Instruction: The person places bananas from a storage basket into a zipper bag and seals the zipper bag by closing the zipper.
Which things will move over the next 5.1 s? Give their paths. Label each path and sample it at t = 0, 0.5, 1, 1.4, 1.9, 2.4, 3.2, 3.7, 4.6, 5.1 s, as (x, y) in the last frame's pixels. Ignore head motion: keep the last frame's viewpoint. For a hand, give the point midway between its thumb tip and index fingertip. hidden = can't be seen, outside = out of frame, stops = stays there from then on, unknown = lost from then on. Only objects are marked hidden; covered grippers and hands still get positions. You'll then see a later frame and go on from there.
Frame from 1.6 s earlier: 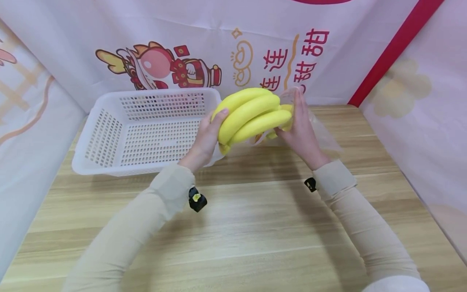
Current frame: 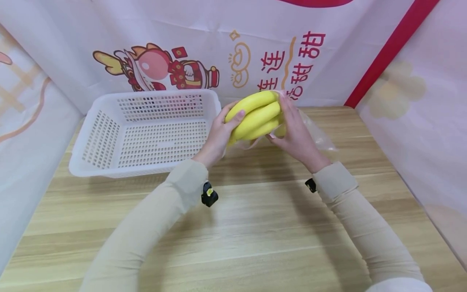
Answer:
banana bunch with yellow stem: (255, 116) (259, 115) (263, 112) (266, 111) (267, 110) (271, 109) (279, 101) (276, 104) stops
banana bunch with brown stem: hidden hidden hidden hidden (270, 133) (270, 134) (279, 133) (279, 138) (273, 142) (268, 143)
clear zipper bag: (289, 127) (286, 128) (283, 126) (283, 126) (283, 125) (286, 123) (283, 122) (281, 123) (276, 122) (272, 124)
left hand: (239, 106) (244, 106) (240, 110) (244, 114) (244, 119) (247, 116) (235, 105) (251, 106) (258, 100) (255, 99)
right hand: (269, 115) (265, 116) (269, 109) (270, 109) (266, 108) (265, 107) (285, 85) (287, 86) (275, 98) (278, 99)

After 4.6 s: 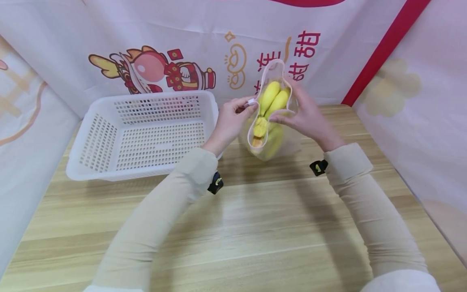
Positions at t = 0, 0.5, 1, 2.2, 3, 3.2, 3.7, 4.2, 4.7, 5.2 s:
banana bunch with yellow stem: (272, 102) (271, 103) (271, 103) (270, 114) (264, 115) (257, 123) (256, 124) (258, 125) (259, 125) (256, 121)
banana bunch with brown stem: (270, 142) (265, 143) (261, 145) (258, 162) (252, 162) (253, 162) (252, 164) (254, 166) (252, 166) (253, 160)
clear zipper bag: (272, 122) (268, 124) (265, 128) (262, 143) (256, 145) (257, 147) (255, 150) (255, 151) (255, 152) (254, 146)
left hand: (254, 101) (251, 99) (242, 97) (242, 106) (239, 106) (240, 105) (242, 106) (243, 105) (245, 103) (249, 96)
right hand: (271, 98) (273, 99) (280, 94) (280, 100) (261, 88) (244, 100) (239, 106) (243, 105) (249, 106) (259, 103)

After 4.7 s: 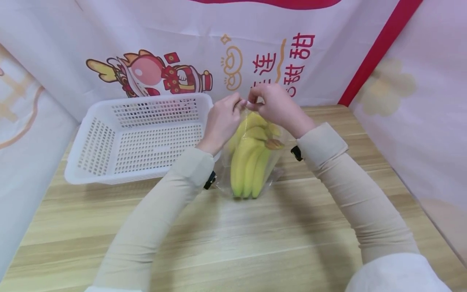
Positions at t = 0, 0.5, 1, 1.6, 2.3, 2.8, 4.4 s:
banana bunch with yellow stem: (255, 126) (252, 123) (252, 120) (252, 124) (254, 123) (257, 116) (255, 115)
banana bunch with brown stem: (250, 167) (251, 161) (258, 157) (249, 165) (253, 162) (255, 157) (247, 158)
clear zipper bag: (252, 152) (251, 147) (252, 144) (250, 149) (252, 148) (253, 143) (252, 141)
left hand: (241, 105) (245, 98) (243, 95) (240, 96) (244, 99) (252, 113) (237, 95)
right hand: (245, 108) (255, 104) (252, 99) (244, 104) (253, 108) (256, 104) (288, 104)

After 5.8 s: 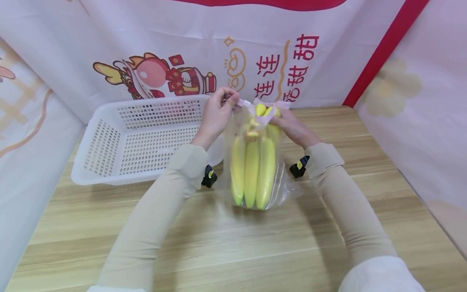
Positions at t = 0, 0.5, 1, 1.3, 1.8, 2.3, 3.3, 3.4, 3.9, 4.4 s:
banana bunch with yellow stem: (263, 122) (269, 125) (272, 125) (274, 130) (277, 129) (275, 133) (273, 136) stops
banana bunch with brown stem: (252, 170) (253, 169) (249, 161) (246, 148) (245, 147) (244, 145) (245, 150) stops
clear zipper bag: (255, 155) (259, 156) (259, 148) (259, 140) (261, 136) (261, 133) (261, 138) stops
left hand: (235, 96) (240, 111) (233, 106) (230, 100) (223, 96) (225, 96) (230, 97) stops
right hand: (259, 114) (256, 113) (262, 107) (274, 106) (278, 94) (289, 91) (237, 93) (233, 96) (237, 99) (247, 100)

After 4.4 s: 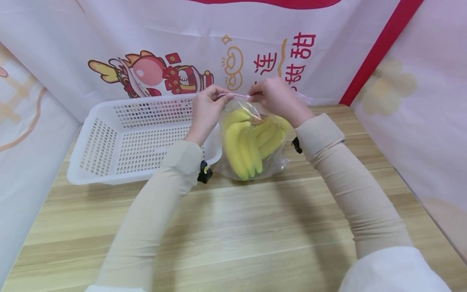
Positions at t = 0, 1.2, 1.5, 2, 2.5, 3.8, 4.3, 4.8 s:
left hand: (229, 95) (224, 94) (222, 93) (219, 95) (217, 95) (222, 98) (222, 98) (219, 99)
right hand: (245, 99) (274, 101) (275, 102) (272, 103) (270, 106) (285, 104) (282, 104) (280, 108)

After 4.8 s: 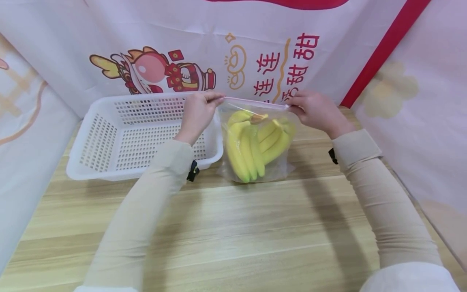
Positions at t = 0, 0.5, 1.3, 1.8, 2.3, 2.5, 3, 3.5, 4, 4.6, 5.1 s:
banana bunch with yellow stem: (276, 140) (275, 140) (274, 141) (273, 141) (275, 141) (277, 140) (281, 137) (279, 135) (273, 127) stops
banana bunch with brown stem: (244, 151) (244, 151) (241, 151) (241, 151) (243, 151) (246, 150) (250, 145) (252, 140) (247, 128) stops
clear zipper bag: (259, 141) (258, 141) (257, 141) (257, 141) (258, 140) (261, 140) (264, 136) (263, 133) (258, 128) stops
left hand: (221, 98) (221, 98) (216, 96) (214, 98) (214, 101) (216, 102) (220, 104) (237, 123) (236, 125) (238, 127) (240, 127)
right hand: (283, 108) (285, 108) (290, 109) (305, 108) (303, 103) (303, 101) (308, 100) (305, 101) (281, 125) stops

